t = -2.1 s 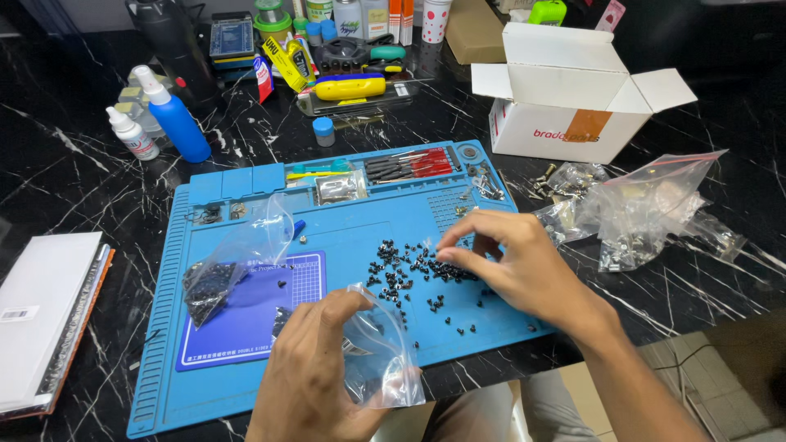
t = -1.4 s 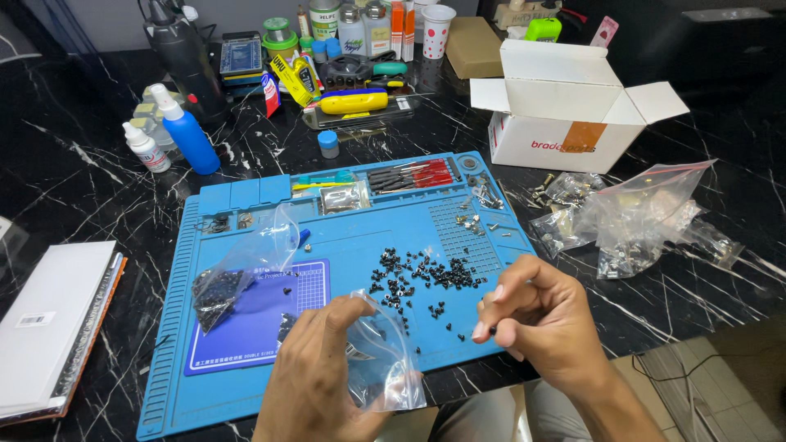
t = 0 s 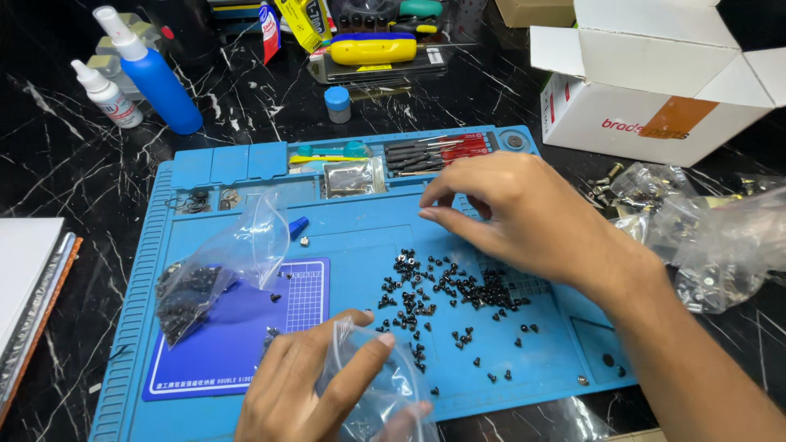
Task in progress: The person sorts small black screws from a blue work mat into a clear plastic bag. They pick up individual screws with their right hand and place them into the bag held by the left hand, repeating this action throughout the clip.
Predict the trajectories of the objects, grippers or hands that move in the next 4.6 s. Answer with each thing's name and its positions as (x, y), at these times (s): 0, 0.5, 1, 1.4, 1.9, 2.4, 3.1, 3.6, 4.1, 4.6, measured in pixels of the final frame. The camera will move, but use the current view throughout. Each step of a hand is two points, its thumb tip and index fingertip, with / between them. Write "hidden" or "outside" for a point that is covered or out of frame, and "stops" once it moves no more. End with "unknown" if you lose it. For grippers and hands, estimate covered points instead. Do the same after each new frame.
clear zip bag with barcode label: (381, 393) (394, 392) (393, 379) (394, 386) (355, 377) (373, 386) (374, 389) (375, 388) (371, 381) (374, 367)
small black screw: hidden hidden hidden hidden (451, 278) (364, 359) hidden hidden hidden hidden
small black screw: hidden hidden hidden hidden hidden hidden hidden (469, 230) (429, 311) hidden
left hand: (425, 399)/(393, 334) (425, 397)/(383, 341) (455, 438)/(375, 317) outside/(375, 327) (364, 395)/(339, 334) outside/(360, 347) outside/(357, 343) outside/(359, 345) outside/(363, 346) (350, 380)/(360, 347)
right hand: (426, 217)/(427, 209) (444, 242)/(443, 231) (436, 265)/(431, 270) (428, 261)/(430, 259) (444, 269)/(445, 277) (398, 331)/(377, 324) (437, 263)/(437, 263) (469, 220)/(469, 233) (430, 303)/(435, 307) (435, 237)/(432, 234)

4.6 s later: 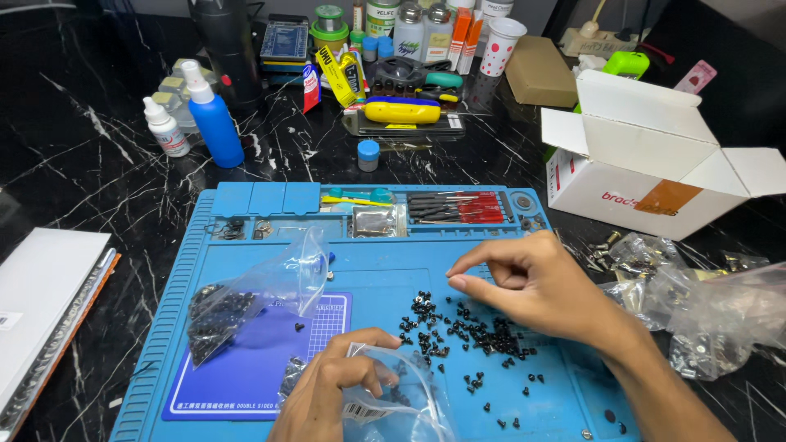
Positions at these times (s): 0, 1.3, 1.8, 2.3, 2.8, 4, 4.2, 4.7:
clear zip bag with barcode label: (395, 403) (392, 396) (394, 384) (394, 387) (397, 389) (395, 387) (393, 388) (401, 398)
small black screw: hidden (472, 312) (511, 345) hidden hidden hidden hidden hidden
small black screw: hidden hidden hidden hidden hidden (471, 346) (495, 354) (492, 371)
left hand: (378, 410)/(378, 383) (340, 360)/(375, 411) (365, 375)/(380, 383) (405, 399)/(386, 390) (381, 397)/(383, 386) (396, 413)/(387, 370) (385, 395)/(392, 358) (424, 418)/(391, 386)
right hand: (455, 284)/(452, 281) (473, 309)/(472, 302) (502, 348)/(491, 318) (428, 396)/(411, 363) (466, 301)/(458, 298) (473, 345)/(469, 338) (497, 356)/(468, 317) (491, 378)/(479, 334)

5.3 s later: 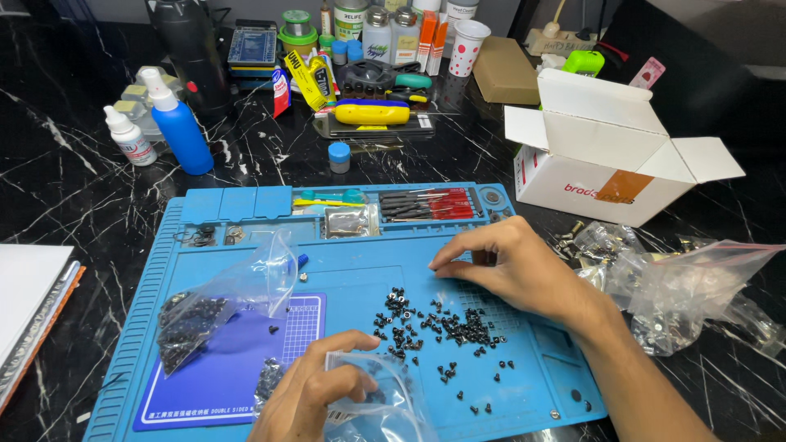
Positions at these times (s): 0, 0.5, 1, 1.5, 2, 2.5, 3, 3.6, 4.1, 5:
clear zip bag with barcode label: (375, 403) (376, 406) (379, 409) (379, 413) (378, 414) (378, 414) (374, 415) (375, 418) (376, 419) (377, 425)
small black screw: hidden hidden hidden hidden (423, 309) (447, 291) (425, 366) (393, 389) (420, 392) hidden
left hand: (389, 439)/(364, 386) (384, 433)/(359, 392) (390, 423)/(363, 391) outside/(366, 388) outside/(365, 392) outside/(369, 394) outside/(353, 398) outside/(352, 399) outside/(351, 398) outside/(355, 395)
right hand: (438, 275)/(434, 271) (434, 305)/(420, 300) (433, 317)/(424, 309) (441, 316)/(422, 309) (431, 311)/(421, 313) (452, 292)/(444, 293) (426, 365)/(423, 364) (389, 385)/(389, 386) (417, 404)/(422, 384) (440, 315)/(437, 314)

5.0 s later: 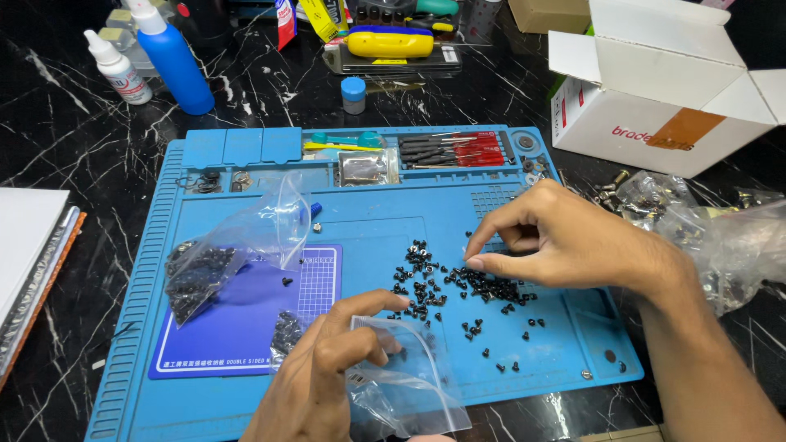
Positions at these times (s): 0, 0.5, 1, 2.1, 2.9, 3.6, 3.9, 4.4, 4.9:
small black screw: hidden (459, 270) (478, 291) hidden hidden hidden hidden hidden hidden
small black screw: hidden hidden hidden hidden hidden (451, 264) (477, 261) (522, 271) (452, 250)
left hand: (437, 440)/(381, 352) outside/(380, 354) outside/(374, 357) outside/(377, 354) outside/(378, 352) outside/(382, 354) outside/(380, 354) outside/(384, 355) outside/(386, 353)
right hand: (471, 269)/(467, 268) (465, 275)/(457, 273) (482, 283)/(475, 289) (457, 269)/(452, 272) (459, 284)/(450, 282) (453, 271)/(449, 264) (485, 260)/(454, 233) (533, 265)/(518, 266) (454, 263)/(462, 261)

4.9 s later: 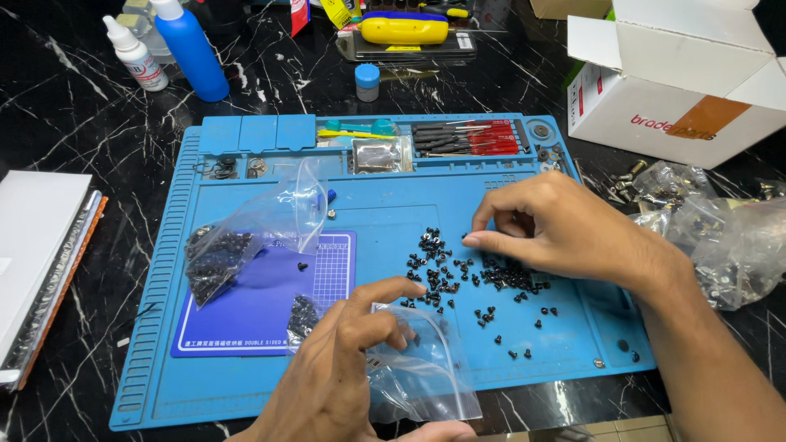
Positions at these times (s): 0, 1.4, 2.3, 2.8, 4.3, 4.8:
small black screw: hidden hidden (459, 259) (493, 229) (511, 217) hidden
right hand: (466, 251)/(474, 248) (468, 279)/(465, 275) (467, 266)/(460, 261) (499, 243)/(494, 240) (516, 219)/(513, 223) (499, 195)/(512, 175)

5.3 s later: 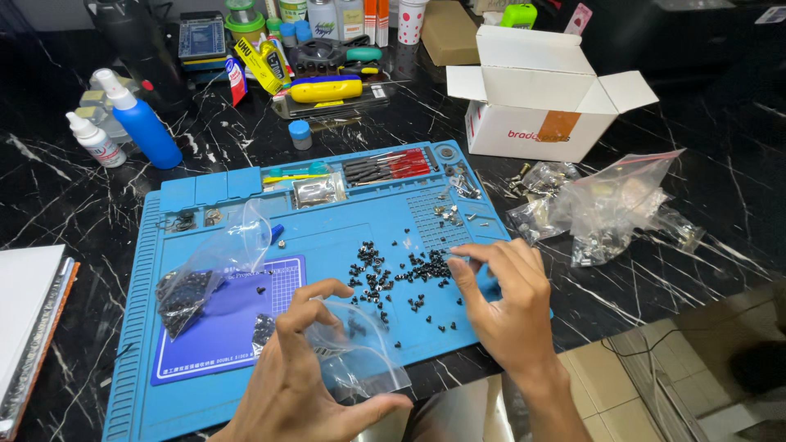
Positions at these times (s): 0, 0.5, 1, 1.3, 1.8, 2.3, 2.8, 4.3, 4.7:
clear zip bag with barcode label: (355, 352) (325, 338) (308, 319) (319, 322) (328, 336) (323, 333) (326, 334) stops
left hand: (406, 405)/(329, 323) (347, 359)/(322, 299) (332, 337)/(305, 290) (342, 344)/(317, 289) (340, 358)/(332, 304) (336, 357)/(328, 303) (338, 358)/(334, 305) (343, 358)/(335, 304) (346, 357)/(336, 305)
right hand: (451, 265)/(454, 258) (463, 260)/(455, 250) (460, 261)/(452, 256) (458, 263)/(451, 260) (410, 304)/(405, 297) (382, 296)/(375, 296) (390, 282)/(391, 281) (413, 278)/(417, 279) (434, 298)/(429, 300)

